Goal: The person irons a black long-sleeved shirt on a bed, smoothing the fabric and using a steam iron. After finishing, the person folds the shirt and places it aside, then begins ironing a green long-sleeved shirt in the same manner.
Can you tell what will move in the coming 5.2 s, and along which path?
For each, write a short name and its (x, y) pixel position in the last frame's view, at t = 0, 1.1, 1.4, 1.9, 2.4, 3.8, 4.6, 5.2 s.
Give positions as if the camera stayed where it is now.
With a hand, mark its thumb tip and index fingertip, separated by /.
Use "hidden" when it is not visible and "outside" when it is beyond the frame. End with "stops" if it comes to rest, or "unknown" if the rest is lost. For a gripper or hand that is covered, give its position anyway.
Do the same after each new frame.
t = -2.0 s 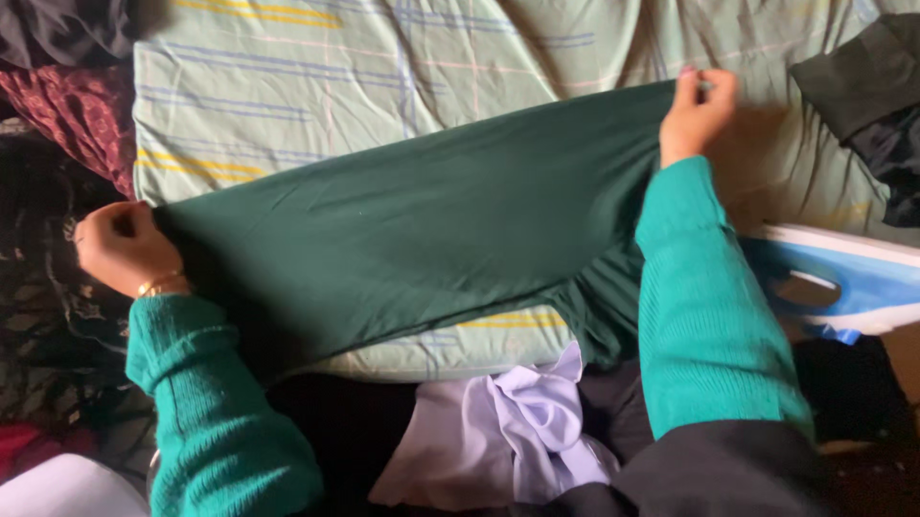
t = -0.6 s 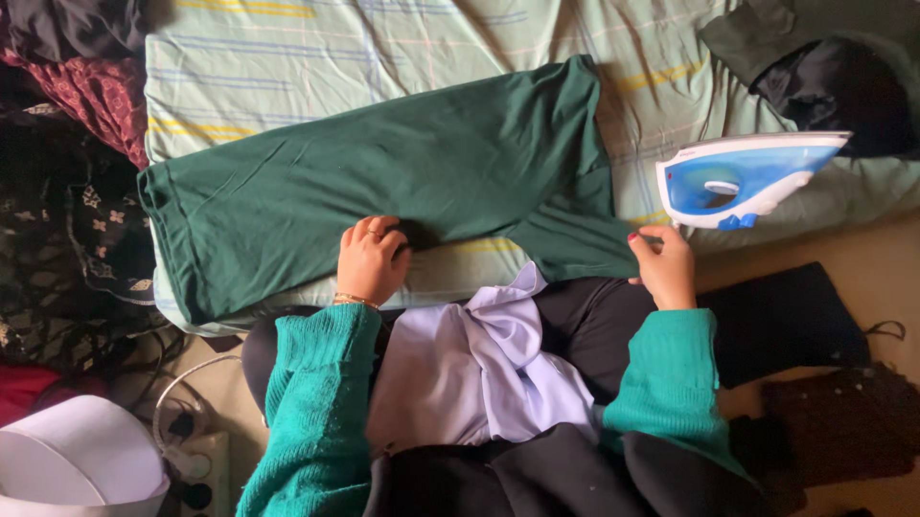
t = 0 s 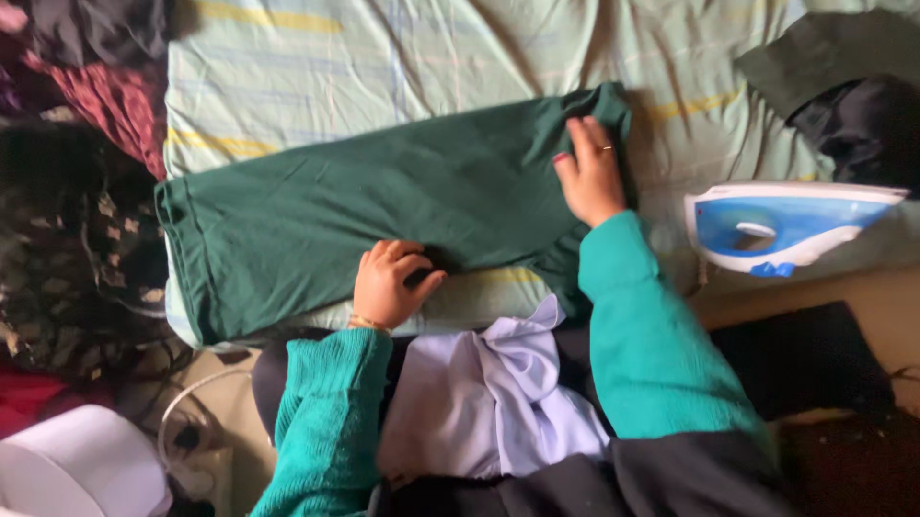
dark green shirt: (417, 201) (424, 195) (424, 195) (424, 195) (432, 198) (427, 121) (419, 118) (409, 119)
left hand: (441, 276)/(427, 265) (412, 258)/(378, 215) (413, 261)/(388, 223) (190, 195)/(153, 189) (191, 185)/(173, 187) (544, 233)/(542, 212) (537, 242)/(542, 228) (539, 253)/(539, 245)
right hand: (562, 158)/(575, 124) (749, 263)/(782, 274) (739, 266)/(766, 271) (616, 132)/(654, 112) (600, 95)/(603, 92) (608, 231)/(619, 232) (613, 227)/(627, 224) (728, 249)/(760, 244)

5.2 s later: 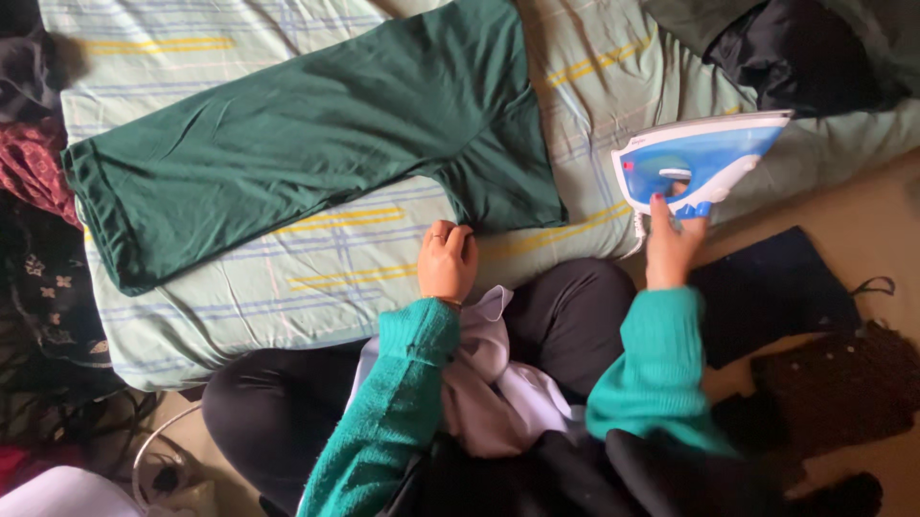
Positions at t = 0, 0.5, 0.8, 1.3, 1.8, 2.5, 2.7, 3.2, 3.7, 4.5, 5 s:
dark green shirt: (333, 132) (333, 132) (333, 132) (333, 132) (333, 132) (333, 132) (333, 132) (333, 132) (333, 132) (332, 140) (316, 142)
blue and white steam iron: (693, 164) (555, 138) (489, 142) (476, 185) (511, 196) (568, 207) (561, 200) (552, 193) (542, 195) (404, 163) (411, 146)
left hand: (469, 241)/(468, 233) (475, 243)/(465, 222) (450, 236)/(443, 219) (449, 231)/(445, 226) (463, 231)/(461, 216) (477, 230)/(465, 224) (482, 214)/(463, 215) (477, 229)/(464, 224) (463, 227)/(456, 226) (149, 266)/(129, 279) (145, 285)/(118, 286)
right hand: (659, 203)/(688, 193) (569, 110)/(575, 117) (493, 105)/(504, 117) (479, 156)/(491, 143) (511, 167)/(529, 149) (561, 181)/(577, 168) (562, 173)/(579, 162) (555, 164)/(576, 155) (549, 170)/(564, 157) (419, 125)/(430, 114) (427, 124)/(434, 104)

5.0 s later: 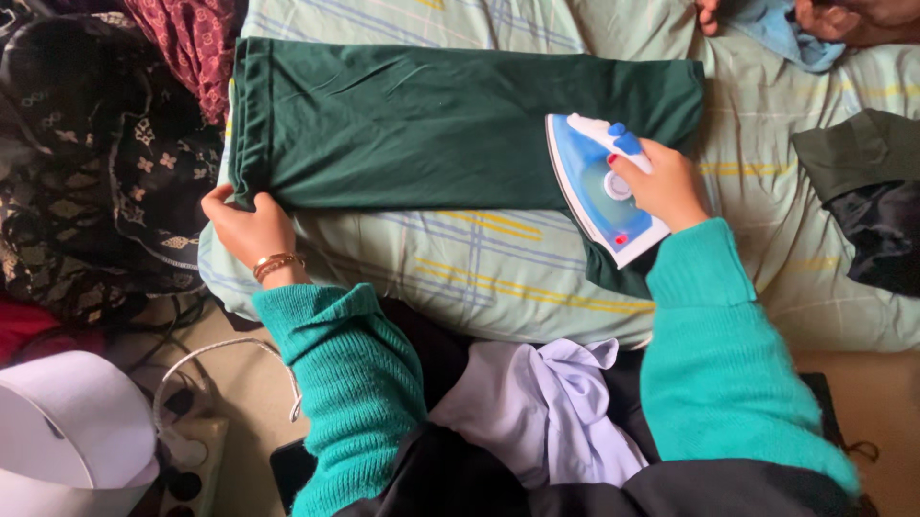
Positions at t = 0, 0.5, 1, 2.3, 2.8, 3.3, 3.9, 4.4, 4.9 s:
dark green shirt: (471, 129) (473, 127) (468, 131) (436, 116) stops
blue and white steam iron: (604, 184) (620, 134) (548, 172) (348, 178) (306, 169) (341, 132) (311, 148) (303, 129) (303, 87)
left hand: (256, 201)/(228, 191) (261, 190)/(237, 188) (261, 194)/(232, 190) (181, 233)/(153, 211) (182, 226)/(160, 210) (231, 202)/(220, 209) (250, 216)/(238, 219) stops
right hand: (610, 165)/(619, 149) (635, 125)/(639, 107) (555, 162)/(561, 138) (331, 173)/(370, 144) (288, 162)/(334, 134) (339, 123)/(379, 99) (300, 139)/(345, 112) (289, 120)/(335, 91) (283, 56)/(330, 41)

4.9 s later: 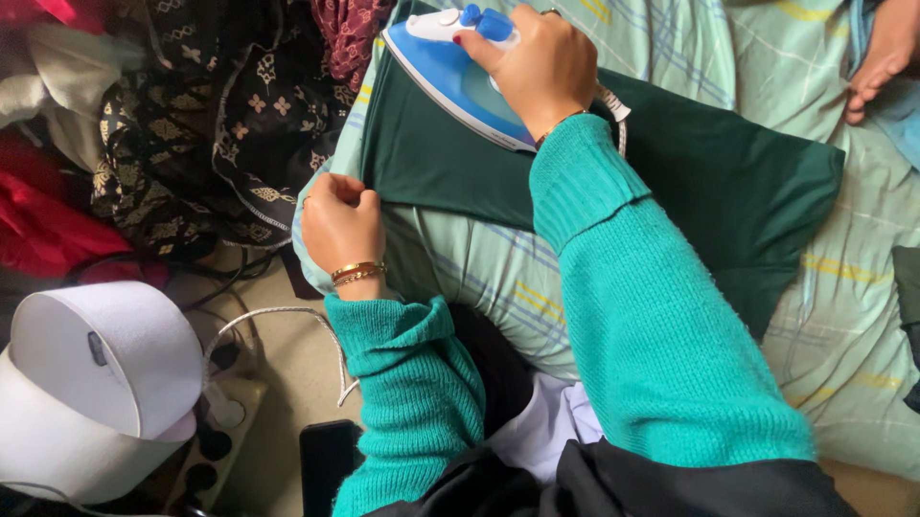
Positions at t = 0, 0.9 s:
blue and white steam iron: (467, 75) (501, 135)
left hand: (362, 191)/(354, 191) (385, 175)/(347, 151)
right hand: (462, 38)/(511, 35) (521, 119)/(557, 111)

